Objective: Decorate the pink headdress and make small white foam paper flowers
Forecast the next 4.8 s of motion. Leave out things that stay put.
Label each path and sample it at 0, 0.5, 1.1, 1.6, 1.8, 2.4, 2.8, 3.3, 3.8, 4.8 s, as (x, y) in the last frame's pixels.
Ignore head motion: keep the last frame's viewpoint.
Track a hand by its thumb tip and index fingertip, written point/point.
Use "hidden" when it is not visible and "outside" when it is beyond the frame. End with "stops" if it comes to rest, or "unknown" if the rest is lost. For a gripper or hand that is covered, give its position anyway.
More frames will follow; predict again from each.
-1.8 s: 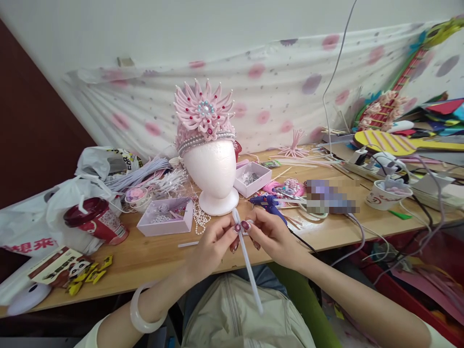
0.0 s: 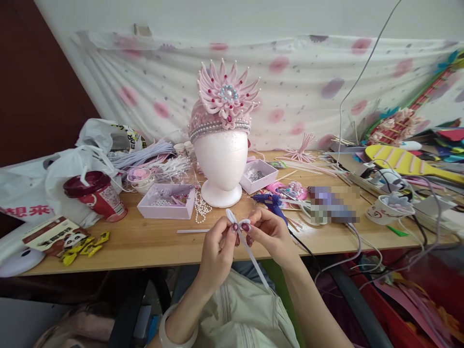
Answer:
left hand: (235, 224)/(235, 241) (235, 230)/(241, 238) (234, 223)/(238, 234) (241, 231)/(243, 243) (242, 230)/(243, 241) (245, 235)/(245, 242) (244, 235)/(242, 244) (251, 248)/(247, 250) (239, 238)/(245, 254) (235, 232)/(237, 236)
right hand: (244, 227)/(251, 228) (240, 219)/(248, 228) (247, 218)/(242, 217) (245, 219)/(258, 234) (247, 214)/(249, 228) (237, 226)/(247, 235) (237, 222)/(244, 234) (234, 230)/(249, 244) (238, 227)/(248, 241) (240, 222)/(245, 236)

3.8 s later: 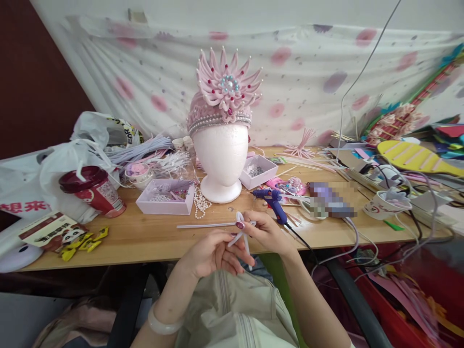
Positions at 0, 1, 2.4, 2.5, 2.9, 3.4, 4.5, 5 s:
white pipe cleaner: (241, 231) (237, 226) (234, 224) (234, 223) (236, 223) (233, 221) (231, 222) (229, 223)
left hand: (240, 232)/(245, 248) (236, 227)/(238, 230) (229, 229)/(236, 223) (227, 228)/(238, 216) (230, 231)/(240, 214) (233, 223)/(229, 215) (226, 221)/(223, 221) (224, 222)/(222, 223)
right hand: (239, 221)/(249, 235) (241, 216)/(246, 231) (239, 222)/(245, 238) (238, 221)/(245, 237) (237, 220)/(244, 234) (235, 220)/(240, 235) (231, 224)/(230, 232) (228, 223)/(228, 233)

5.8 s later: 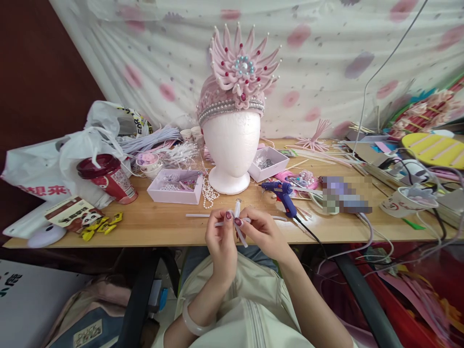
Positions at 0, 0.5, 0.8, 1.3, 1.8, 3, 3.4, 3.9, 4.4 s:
white pipe cleaner: (237, 221) (236, 216) (238, 214) (237, 216) (240, 212) (247, 217) (253, 209) (247, 218) (255, 211)
left hand: (228, 212)/(229, 216) (229, 211)/(229, 216) (232, 212)/(232, 217) (241, 220)/(236, 218) (233, 217)/(237, 215) (245, 218)/(245, 224) (243, 209)/(249, 211) (244, 220)/(244, 224) (242, 211)/(251, 208)
right hand: (236, 221)/(238, 231) (239, 222)/(237, 229) (241, 220)/(239, 224) (242, 216)/(240, 219) (243, 213)/(244, 218) (251, 222)/(246, 223) (255, 208)/(255, 219) (252, 225)/(247, 225) (259, 212)/(256, 217)

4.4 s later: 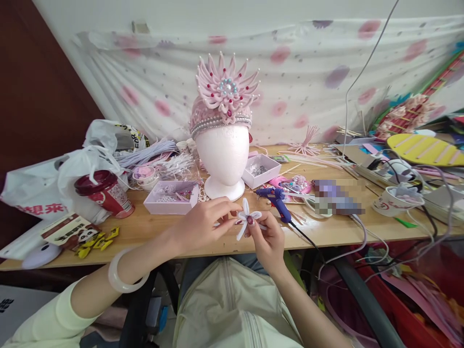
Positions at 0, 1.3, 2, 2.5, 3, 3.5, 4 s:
white pipe cleaner: (246, 218) (247, 209) (248, 217) (245, 219) (242, 216) (242, 219) (244, 223)
left hand: (234, 219)/(242, 215) (246, 203)/(242, 211) (242, 212)/(237, 221) (252, 214)/(246, 217) (240, 212)/(238, 215) (241, 213)/(237, 221) (244, 214)/(235, 223)
right hand: (251, 219)/(249, 224) (247, 213)/(245, 215) (244, 221)/(250, 229) (241, 224)/(247, 230) (244, 216)/(246, 228) (243, 218)/(245, 230) (245, 220)/(241, 234)

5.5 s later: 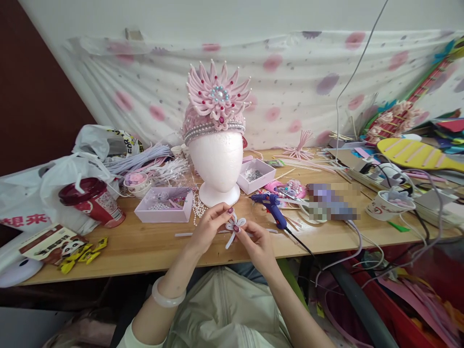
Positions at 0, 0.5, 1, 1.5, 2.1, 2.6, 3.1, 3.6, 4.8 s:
white pipe cleaner: (235, 226) (236, 220) (236, 221) (239, 228) (237, 232) (240, 237) (236, 233) (240, 236) (241, 234)
left hand: (236, 210)/(233, 220) (233, 199)/(232, 211) (236, 218)/(235, 227) (239, 234)/(241, 237) (238, 235)/(236, 241) (241, 238)/(237, 248) (240, 236)/(239, 235) (245, 234)/(244, 238) (246, 232)/(240, 236)
right hand: (236, 226)/(237, 240) (239, 223)/(237, 233) (238, 222)/(236, 237) (240, 223)/(242, 242) (241, 228)/(245, 243) (239, 230)/(239, 247) (239, 241)/(239, 250) (248, 241)/(249, 241) (248, 229)/(252, 241)

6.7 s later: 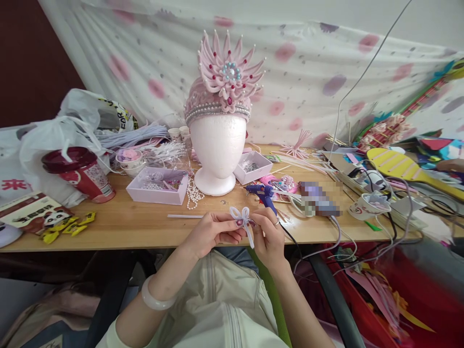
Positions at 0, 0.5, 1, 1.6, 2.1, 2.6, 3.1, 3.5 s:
white pipe cleaner: (243, 219) (244, 214) (241, 215) (243, 220) (235, 217) (239, 217) (238, 236) (236, 214)
left hand: (245, 223)/(244, 228) (250, 217)/(247, 220) (244, 217)/(243, 221) (238, 225)/(241, 229) (238, 218)/(236, 222) (237, 220)/(235, 227) (233, 237)/(233, 240) (239, 213)/(237, 217)
right hand: (254, 221)/(245, 221) (254, 219)/(247, 224) (247, 218)/(246, 231) (245, 221)/(250, 229) (242, 220)/(240, 222) (244, 216)/(242, 226) (227, 226)/(235, 234) (246, 220)/(241, 218)

